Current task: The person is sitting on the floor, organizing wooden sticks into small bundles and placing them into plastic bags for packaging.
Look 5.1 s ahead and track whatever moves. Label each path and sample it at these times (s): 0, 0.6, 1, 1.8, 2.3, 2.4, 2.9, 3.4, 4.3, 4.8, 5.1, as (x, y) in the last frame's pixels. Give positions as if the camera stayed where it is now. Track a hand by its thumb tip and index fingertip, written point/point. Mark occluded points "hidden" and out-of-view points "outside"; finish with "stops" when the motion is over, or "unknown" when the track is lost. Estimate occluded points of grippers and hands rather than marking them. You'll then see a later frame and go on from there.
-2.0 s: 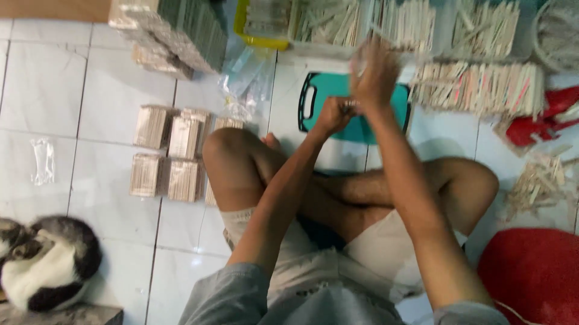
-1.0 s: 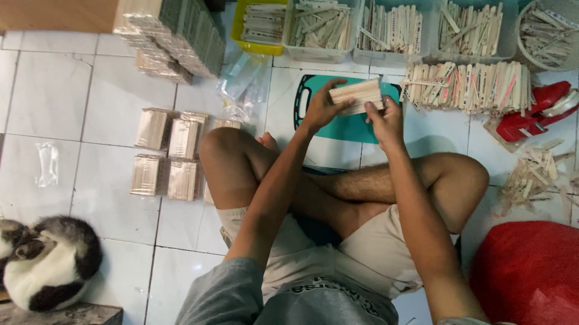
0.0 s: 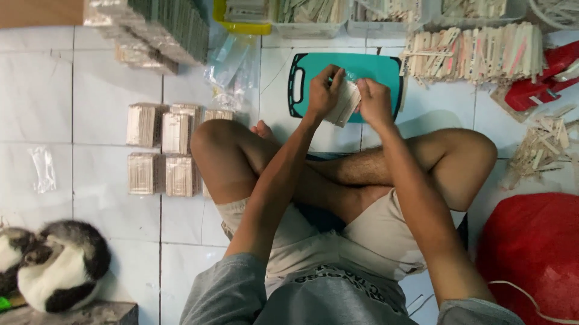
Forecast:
clear plastic bag of wooden sticks: (344, 101) (353, 87) (351, 89) (353, 80) (353, 84) (352, 84) (353, 83) (348, 89) (353, 87) (353, 88) (350, 83)
left hand: (342, 70)/(345, 77) (345, 68)/(338, 63) (344, 71)/(344, 65) (344, 73)/(341, 71) (343, 76)/(348, 71) (343, 78)/(348, 73) (351, 77)/(346, 77) (338, 86)/(338, 78) (347, 84)/(343, 77) (347, 82)/(343, 77) (344, 81)/(338, 73)
right hand: (360, 80)/(351, 90) (370, 72)/(378, 71) (367, 79)/(374, 70) (371, 73)/(379, 69) (369, 77)/(364, 73) (370, 78)/(366, 75) (368, 79)/(364, 80) (377, 81)/(377, 84) (538, 97)/(531, 97) (529, 103)/(519, 107) (521, 109)/(524, 107)

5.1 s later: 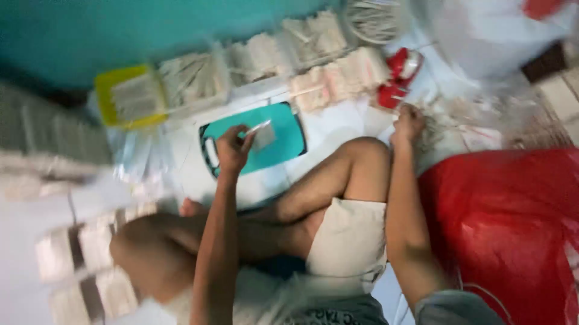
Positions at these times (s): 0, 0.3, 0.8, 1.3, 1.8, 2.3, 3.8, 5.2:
clear plastic bag of wooden sticks: (261, 135) (266, 134) (268, 133) (272, 134) (270, 131) (270, 131) (272, 140) (271, 139)
left hand: (255, 134)/(248, 130) (261, 135)/(257, 133) (262, 134)/(259, 132) (264, 136)/(264, 134) (266, 138)/(260, 132) (269, 137)/(268, 127) (262, 131)/(253, 127) (261, 136)/(264, 131)
right hand: (404, 106)/(406, 104) (348, 109)/(349, 105) (275, 132)/(283, 120) (275, 128)/(284, 121) (276, 133)/(280, 117) (276, 134)/(277, 117) (281, 132)/(287, 118) (286, 131)/(280, 127)

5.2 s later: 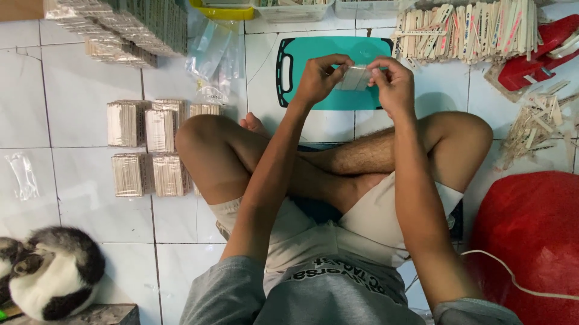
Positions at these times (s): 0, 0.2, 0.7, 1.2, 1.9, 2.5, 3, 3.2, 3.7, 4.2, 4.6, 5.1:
right hand: (374, 73)/(369, 67) (374, 73)/(369, 70) (375, 73)/(368, 72) (365, 79)/(362, 79) (359, 73)/(355, 73) (353, 78)/(355, 79) (556, 62)/(566, 61) (539, 68)/(534, 68) (523, 79)/(519, 80) (519, 76)/(515, 77) (456, 53)/(461, 55) (352, 71)/(352, 79)

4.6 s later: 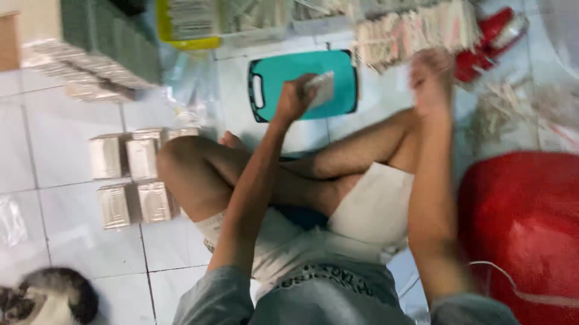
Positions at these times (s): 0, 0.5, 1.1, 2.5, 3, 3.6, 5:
clear plastic bag of wooden sticks: (320, 88) (322, 86) (320, 86) (272, 96) (145, 194) (150, 196) (167, 186)
left hand: (315, 91)/(316, 78) (318, 90)/(322, 79) (317, 92)/(318, 75) (297, 111)/(274, 85) (166, 195)/(124, 198) (165, 195)/(143, 197) (283, 126)/(276, 108)
right hand: (416, 56)/(421, 57) (324, 82)/(325, 89) (326, 88)/(323, 87) (306, 102)/(286, 108) (299, 102)/(293, 100) (332, 98)/(328, 96) (359, 57)/(404, 28)

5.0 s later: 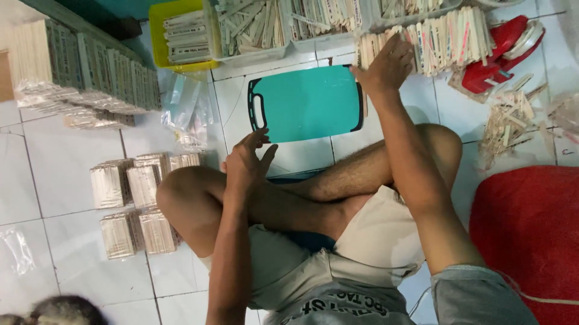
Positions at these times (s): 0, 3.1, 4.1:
left hand: (273, 149)/(266, 131) (363, 38)/(358, 38) unknown
right hand: (353, 65)/(399, 34) (407, 215)/(426, 210) (400, 229)/(414, 217)

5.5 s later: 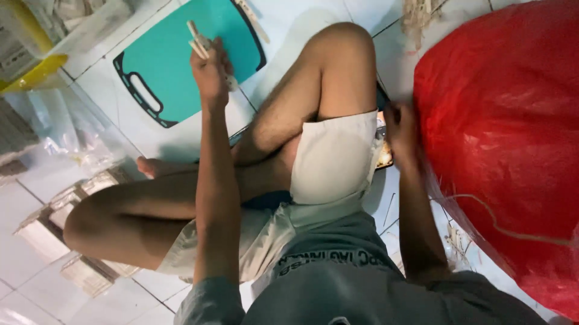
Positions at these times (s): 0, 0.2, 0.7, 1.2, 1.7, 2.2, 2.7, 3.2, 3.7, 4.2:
handful of loose wooden sticks: (210, 54) (210, 52) (208, 54) (216, 44) (190, 25) outside outside outside outside outside
left hand: (213, 40)/(215, 45) (215, 39)/(214, 47) (214, 41)/(213, 47) (214, 41)/(213, 31) (181, 36)/(176, 2) (194, 25)/(184, 8) (193, 27)/(179, 13) (223, 43)/(215, 31) (247, 45)/(248, 27) (267, 25)/(278, 28)
right hand: (390, 109)/(390, 103) (387, 134)/(388, 121) (392, 134)/(389, 120) (241, 67)/(229, 34) (175, 40)/(179, 34) (194, 40)/(197, 42) outside outside outside outside

